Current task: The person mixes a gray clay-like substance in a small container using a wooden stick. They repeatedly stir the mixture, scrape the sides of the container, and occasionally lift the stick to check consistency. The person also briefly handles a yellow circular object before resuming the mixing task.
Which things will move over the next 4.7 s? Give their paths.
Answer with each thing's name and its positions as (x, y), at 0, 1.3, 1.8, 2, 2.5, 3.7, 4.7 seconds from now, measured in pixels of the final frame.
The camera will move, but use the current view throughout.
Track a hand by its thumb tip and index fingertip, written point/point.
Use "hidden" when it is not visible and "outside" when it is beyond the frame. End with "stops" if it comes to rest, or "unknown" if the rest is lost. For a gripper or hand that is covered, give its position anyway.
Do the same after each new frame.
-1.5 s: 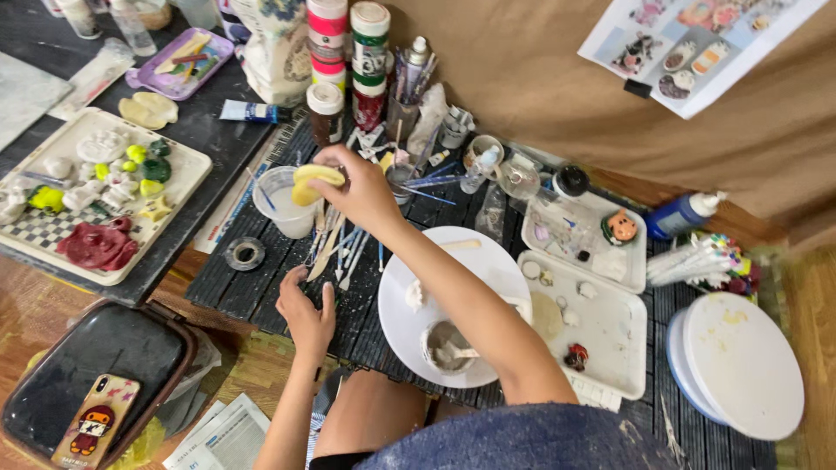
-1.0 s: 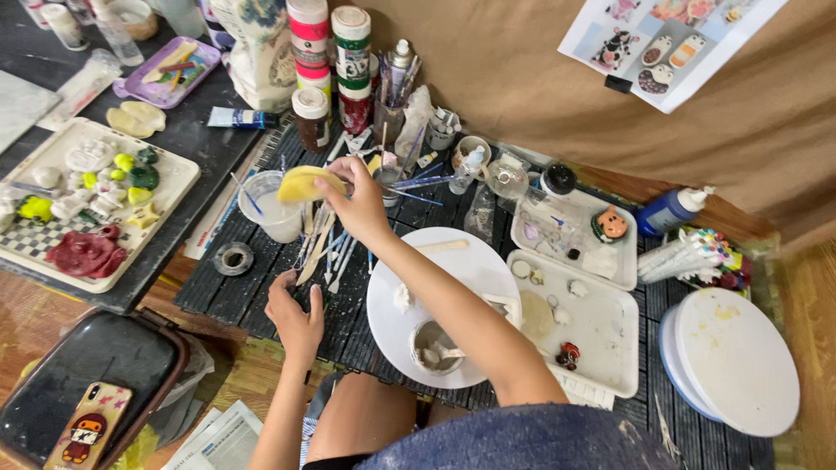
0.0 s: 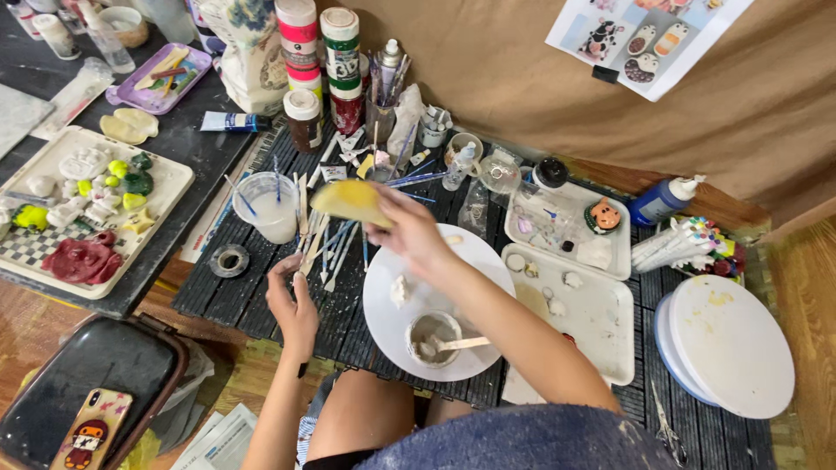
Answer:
round yellow sponge: (350, 202) (419, 322) (420, 306) (419, 307) (416, 315) (284, 291) (297, 308)
small cup of gray paste: (434, 339) (434, 339) (434, 339) (434, 339) (434, 339) (434, 339) (413, 337)
paste-tipped wooden stick: (460, 345) (460, 345) (460, 345) (460, 345) (460, 345) (460, 345) (423, 345)
left hand: (298, 271)/(295, 256) (423, 333)/(410, 318) (411, 342)/(405, 318) (411, 343)/(405, 320) (407, 341)/(405, 321) (294, 307)/(277, 313) (431, 373)/(395, 308)
right hand: (382, 201)/(369, 185) (440, 275)/(430, 290) (435, 271)/(424, 298) (433, 272)/(422, 299) (417, 287)/(415, 310) (485, 357)/(481, 335) (449, 354)/(439, 362)

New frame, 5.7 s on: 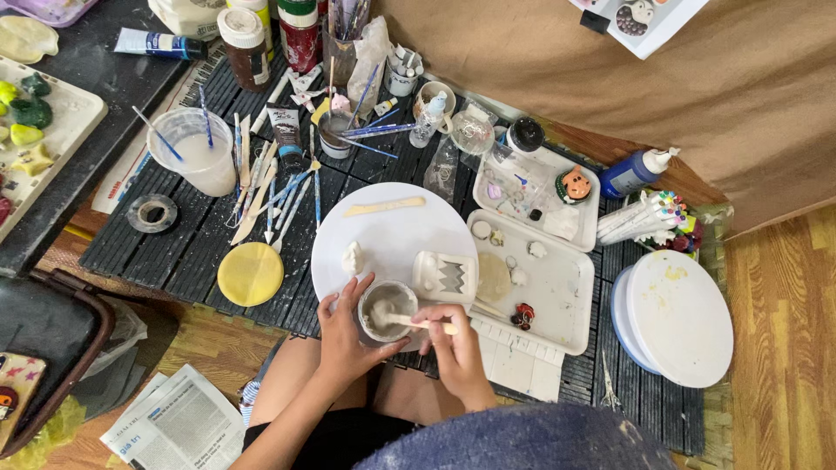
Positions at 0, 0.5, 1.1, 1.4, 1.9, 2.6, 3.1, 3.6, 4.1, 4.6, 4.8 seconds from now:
paste-tipped wooden stick: (417, 322) (424, 312) (420, 311) (422, 313) (421, 310) (421, 309) (428, 316) (435, 320) (431, 325) (432, 330) (427, 331)
left hand: (406, 342)/(354, 278) (402, 338)/(370, 285) (406, 345)/(371, 283) (405, 343)/(370, 283) (406, 343)/(371, 283) (406, 343)/(371, 285) (407, 342)/(372, 285) (411, 336)/(372, 281) (399, 335)/(358, 283) (393, 341)/(341, 286) (403, 345)/(362, 277)
right hand: (434, 320)/(429, 314) (438, 311)/(430, 307) (435, 312)/(426, 316) (434, 310)/(426, 313) (438, 307)/(428, 309) (434, 303)/(424, 308) (443, 313)/(441, 315) (476, 327)/(457, 330) (460, 343)/(447, 330) (447, 346)/(444, 337) (442, 352)/(444, 342)

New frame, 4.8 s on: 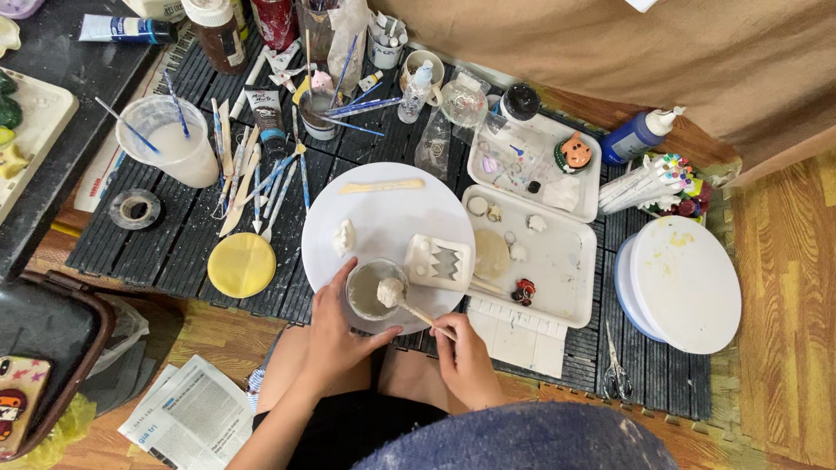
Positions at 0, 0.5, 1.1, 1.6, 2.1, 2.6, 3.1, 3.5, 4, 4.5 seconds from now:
small cup of gray paste: (375, 290) (376, 289) (376, 290) (387, 294) stops
paste-tipped wooden stick: (421, 315) (414, 317) (422, 322) (421, 314) (434, 317) (435, 321) (434, 323) (447, 314) (449, 297) (442, 295)
left hand: (396, 331)/(349, 264) (396, 318)/(355, 263) (398, 313)/(356, 262) (408, 317)/(362, 266) stops
right hand: (437, 335)/(439, 325) (432, 336)/(421, 315) (439, 340)/(435, 328) (437, 327)/(434, 321) (452, 330)/(447, 328) (456, 332)/(451, 332) (454, 340)/(448, 334) (456, 317)/(447, 306) (473, 296)/(455, 296) (448, 307)/(443, 301)

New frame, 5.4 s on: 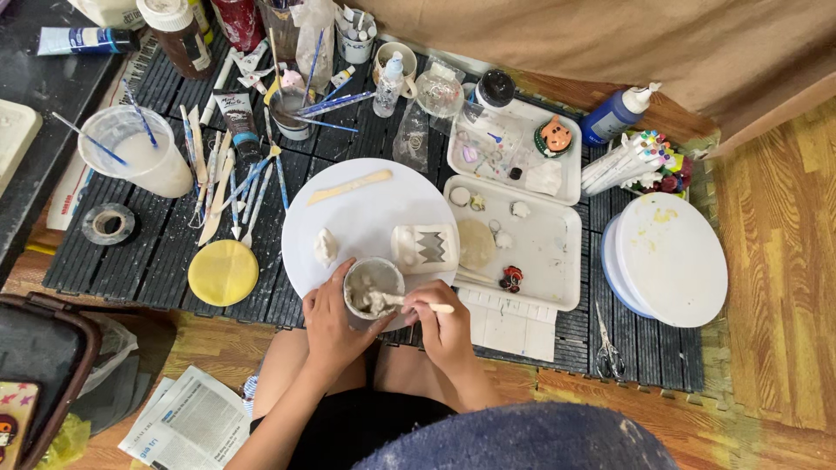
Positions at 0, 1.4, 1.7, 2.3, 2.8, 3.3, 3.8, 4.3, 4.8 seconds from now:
small cup of gray paste: (374, 289) (371, 289) (372, 290) (372, 291) (369, 289) (369, 290) (370, 291) (387, 291) (394, 288)
paste-tipped wooden stick: (411, 303) (422, 298) (423, 295) (425, 294) (401, 310) (393, 299) (401, 298) (423, 299) (405, 303)
left hand: (391, 313)/(348, 264) (391, 315)/(349, 263) (391, 317)/(350, 263) (389, 317)/(348, 264) (387, 315)/(345, 263) (386, 316)/(345, 262) (387, 319)/(347, 264) (388, 332)/(351, 274) (392, 322)/(360, 274)
right hand: (421, 298)/(410, 298) (453, 307)/(426, 303) (454, 303)/(430, 300) (464, 306)/(438, 303) (416, 320)/(404, 322) (416, 306)/(406, 308) (414, 304)/(407, 304) (435, 297)/(426, 298) (421, 311)/(412, 307)

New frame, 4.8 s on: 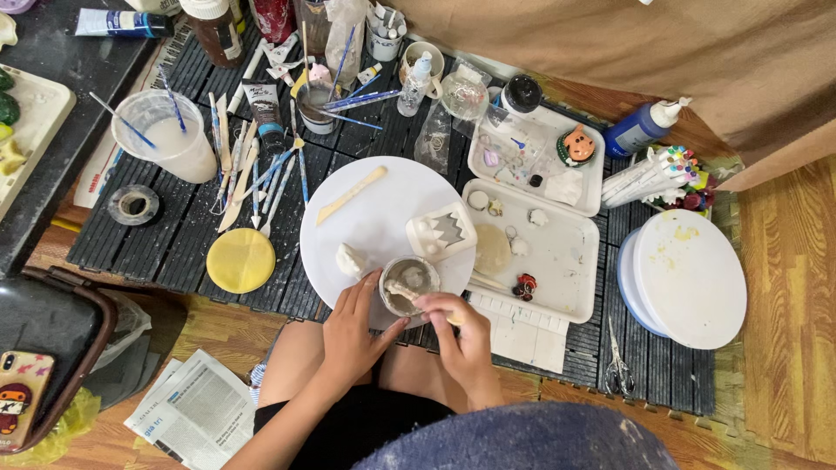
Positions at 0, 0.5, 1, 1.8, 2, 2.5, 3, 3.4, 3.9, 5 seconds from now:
small cup of gray paste: (409, 286) (408, 285) (404, 289) (399, 290) (398, 289) (395, 288) stops
paste-tipped wooden stick: (419, 302) (421, 319) (420, 302) (427, 297) (426, 298) (424, 299) (422, 299) (424, 295) (428, 291) (418, 298)
right hand: (435, 311)/(426, 306) (437, 332)/(427, 332) (442, 307)/(431, 310) (446, 303)/(433, 306) (447, 300)/(435, 308) (443, 297)/(430, 306) (441, 297)/(430, 304) (436, 294)/(425, 301) (472, 294)/(445, 300) (447, 303)/(437, 291)

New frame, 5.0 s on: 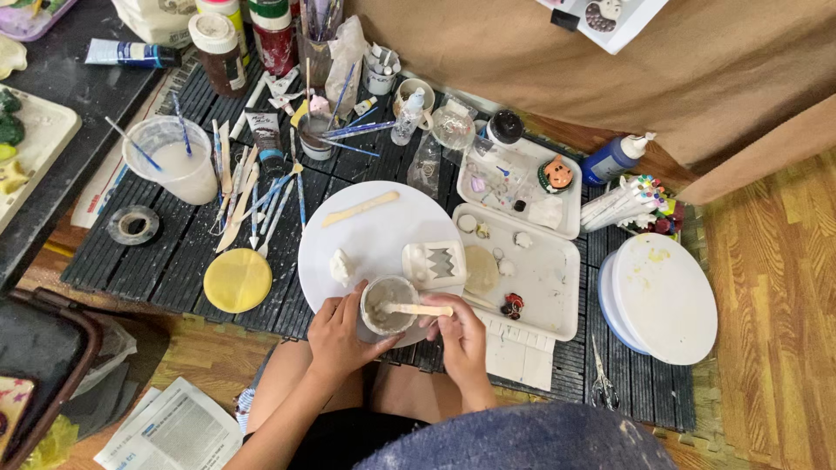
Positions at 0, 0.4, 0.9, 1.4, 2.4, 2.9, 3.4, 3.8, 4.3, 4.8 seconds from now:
paste-tipped wooden stick: (415, 309) (430, 307) (421, 312) (432, 310) (422, 305) (439, 309) (452, 313) (454, 315) (458, 314) (469, 301)
right hand: (442, 313)/(433, 303) (452, 313)/(450, 305) (445, 316)/(438, 314) (455, 317)/(447, 315) (442, 323)/(435, 313) (466, 317)/(460, 317) (486, 317)/(476, 319) (483, 317)/(474, 320) (485, 315)/(481, 318) (490, 325)/(485, 310)

